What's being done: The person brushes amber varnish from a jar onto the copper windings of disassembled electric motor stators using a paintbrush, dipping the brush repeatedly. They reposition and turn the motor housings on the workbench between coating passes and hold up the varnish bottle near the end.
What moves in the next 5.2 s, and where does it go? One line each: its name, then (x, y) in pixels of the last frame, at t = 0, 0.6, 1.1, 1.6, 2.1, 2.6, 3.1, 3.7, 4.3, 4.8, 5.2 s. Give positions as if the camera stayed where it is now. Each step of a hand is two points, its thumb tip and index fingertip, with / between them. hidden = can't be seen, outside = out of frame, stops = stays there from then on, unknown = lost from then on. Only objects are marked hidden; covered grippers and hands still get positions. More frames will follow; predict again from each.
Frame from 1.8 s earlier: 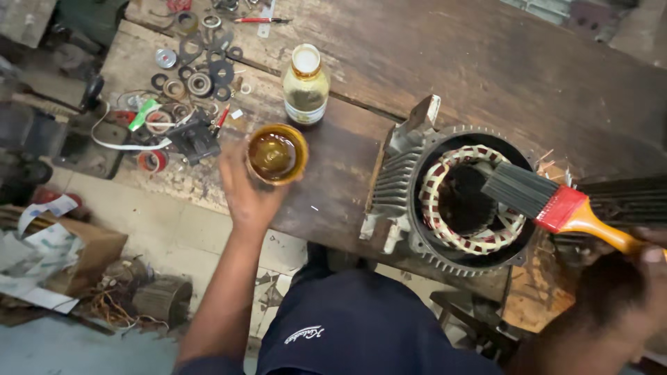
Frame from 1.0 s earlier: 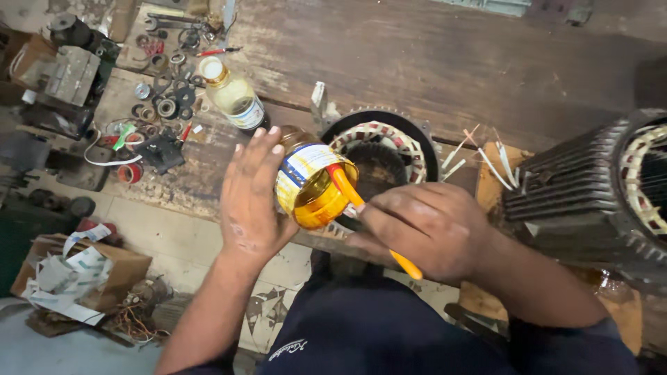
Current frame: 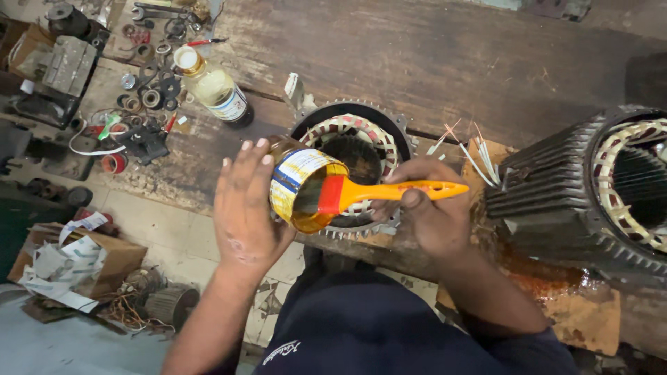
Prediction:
open amber varnish jar: (301, 183) (296, 182) (230, 159) (230, 175) (240, 175) (253, 156) (254, 152) (262, 148) (266, 139) (275, 150) (270, 148)
orange and red paintbrush: (349, 193) (342, 199) (407, 217) (411, 195) (389, 186) (374, 188) (360, 190) (328, 150) (346, 188) (282, 149) (280, 163)
left hand: (290, 202)/(267, 157) (280, 199)/(255, 149) (253, 180)/(204, 130) (250, 196)/(216, 142) (254, 198)/(228, 142) (263, 183)/(235, 116) (267, 183)/(235, 113) (271, 180)/(244, 110) (268, 177)/(243, 103) (277, 177)/(251, 106) (274, 164)/(244, 106)
right hand: (406, 194)/(391, 178) (386, 216)/(396, 194) (456, 215)/(454, 210) (445, 185)/(446, 185) (428, 177)/(429, 180) (402, 187)/(406, 187) (385, 181)/(392, 181) (336, 134)/(350, 135) (351, 196)/(370, 181) (292, 164)/(312, 151) (263, 207)/(309, 173)

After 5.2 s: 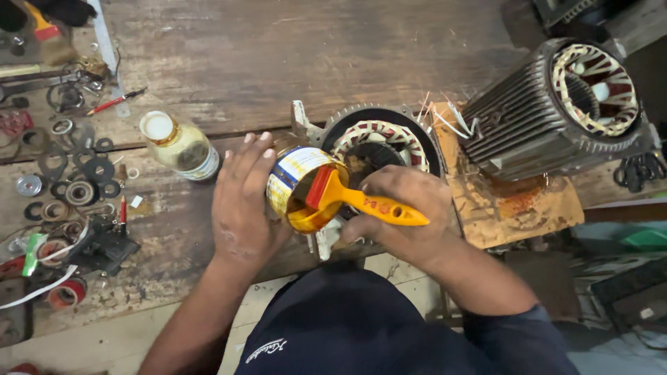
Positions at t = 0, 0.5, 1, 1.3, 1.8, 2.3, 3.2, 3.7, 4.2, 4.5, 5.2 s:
open amber varnish jar: (301, 183) (310, 176) (311, 165) (290, 158) (262, 183) (256, 214) (260, 278) (301, 224) (345, 179) (350, 177) (347, 163)
orange and red paintbrush: (335, 192) (337, 202) (366, 197) (451, 189) (420, 145) (398, 130) (390, 110) (401, 114) (415, 171) (386, 192) (387, 188)
left hand: (300, 199)/(269, 152) (302, 188)/(284, 154) (295, 181)/(284, 135) (290, 182)/(256, 127) (281, 205)/(232, 157) (286, 230)/(226, 195) (302, 278)/(230, 273) (319, 246)/(258, 215) (337, 208)/(312, 158) (333, 201)/(324, 161) (338, 178)/(326, 153)
right hand: (339, 240)/(369, 189) (340, 247)/(367, 205) (407, 208)/(406, 193) (489, 198)/(486, 186) (443, 152)/(446, 144) (425, 131)/(424, 120) (394, 110)/(389, 98) (409, 110)/(410, 101) (447, 185)/(448, 156) (393, 229)/(402, 188) (403, 233)/(405, 190)

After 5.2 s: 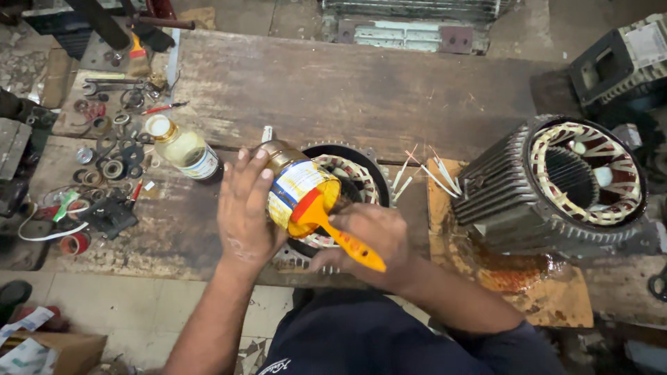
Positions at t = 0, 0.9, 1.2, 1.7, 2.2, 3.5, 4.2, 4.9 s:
open amber varnish jar: (296, 187) (288, 179) (231, 183) (200, 204) (204, 202) (220, 191) (223, 203) (220, 217)
orange and red paintbrush: (318, 216) (356, 222) (443, 196) (444, 200) (422, 224) (400, 277) (420, 280) (425, 260)
left hand: (295, 201)/(266, 171) (266, 184)/(269, 162) (236, 193)/(194, 160) (225, 213)/(166, 187) (225, 207)/(170, 183) (229, 201)/(197, 157) (236, 213)/(202, 170) (235, 229)/(199, 184)
right hand: (321, 260)/(336, 222) (384, 243)/(389, 220) (476, 196)/(480, 189) (473, 191)/(473, 191) (447, 237)/(447, 233) (421, 306)/(428, 291) (438, 306)/(442, 295) (465, 253)/(465, 263)

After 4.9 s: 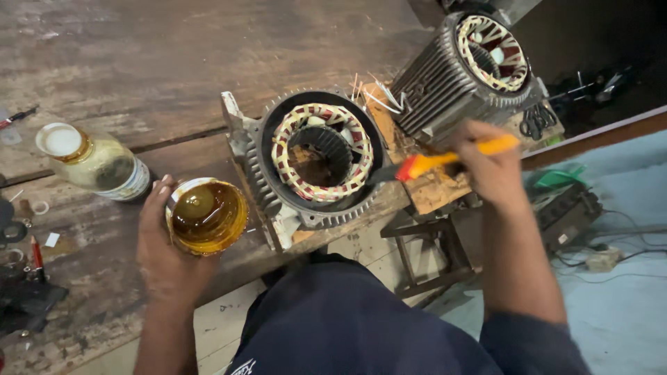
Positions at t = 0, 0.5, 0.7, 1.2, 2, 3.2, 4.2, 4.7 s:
open amber varnish jar: (206, 217) (212, 220) (214, 223) (216, 220) (273, 184) (278, 166) (216, 267) (224, 263)
orange and red paintbrush: (420, 165) (371, 140) (400, 135) (427, 167) (330, 187) (392, 90) (324, 48) (324, 93)
left hand: (226, 224)/(164, 190) (232, 229)/(171, 194) (232, 230)/(172, 195) (234, 227)/(176, 190) (265, 207)/(233, 152) (265, 187)/(244, 151) (244, 255)/(160, 285) (249, 255)/(171, 276)
right hand: (453, 142)/(453, 152) (368, 112)/(389, 127) (428, 119)/(424, 129) (461, 171)/(452, 162) (343, 215)/(355, 174) (439, 49)/(423, 57) (335, 3)/(330, 7) (328, 62)/(312, 35)

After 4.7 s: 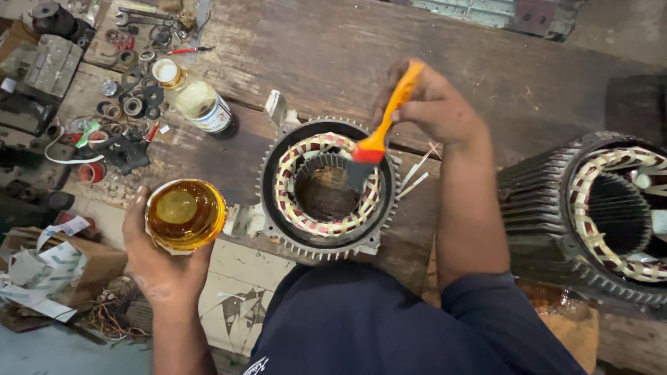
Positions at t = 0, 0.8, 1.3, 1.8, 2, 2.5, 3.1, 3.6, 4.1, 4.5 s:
open amber varnish jar: (185, 216) (182, 223) (187, 221) (185, 224) (184, 221) (181, 223) (188, 175) (157, 177) (153, 163) (149, 163)
orange and red paintbrush: (375, 141) (396, 105) (362, 133) (376, 114) (355, 113) (409, 169) (416, 204) (136, 165) (161, 152) (154, 150)
left hand: (214, 225)/(138, 196) (211, 231)/(134, 205) (216, 230)/(140, 203) (213, 233)/(137, 206) (211, 235)/(138, 205) (211, 235)/(137, 204) (212, 194)/(157, 149) (199, 201)/(152, 147) (189, 183)/(154, 152) (175, 201)/(136, 178)
right hand: (397, 114)/(393, 83) (422, 79)/(440, 42) (363, 117)/(365, 92) (389, 90)/(403, 56) (381, 96)/(396, 69) (427, 143)/(446, 121) (481, 198)/(515, 188) (187, 157)/(198, 135) (246, 186)/(247, 179) (392, 253)/(407, 253)

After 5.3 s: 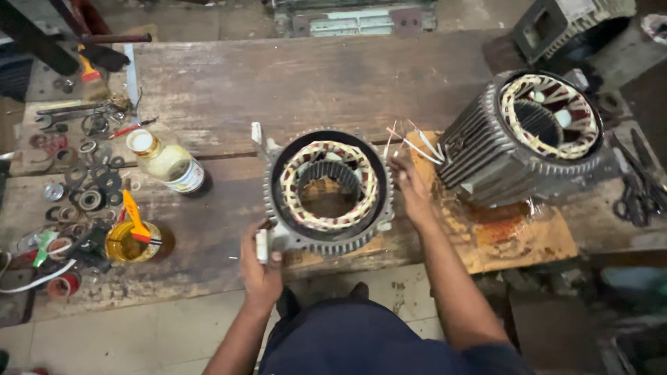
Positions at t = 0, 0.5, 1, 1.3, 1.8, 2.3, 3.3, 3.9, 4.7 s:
stator housing with white feet: (328, 191) (323, 195) (327, 181) (322, 162) (317, 162) (311, 156) (269, 77) (263, 70) (264, 78)
small stained cardboard sheet: (325, 203) (325, 203) (322, 195) (314, 183) (315, 184) (315, 184) (315, 184) (315, 184) (301, 197)
left hand: (279, 248)/(261, 220) (263, 243)/(261, 236) (264, 205)/(256, 201) (259, 138)/(252, 134) (233, 138)/(210, 127) (299, 212)/(250, 187) (209, 53)/(203, 60) (206, 43)/(196, 57) (259, 198)/(277, 194)
right hand: (400, 172)/(393, 157) (359, 144)/(351, 136) (384, 143)/(374, 135) (388, 156)/(389, 148) (387, 162)/(386, 158) (383, 158)/(379, 156) outside/(313, 0) unknown

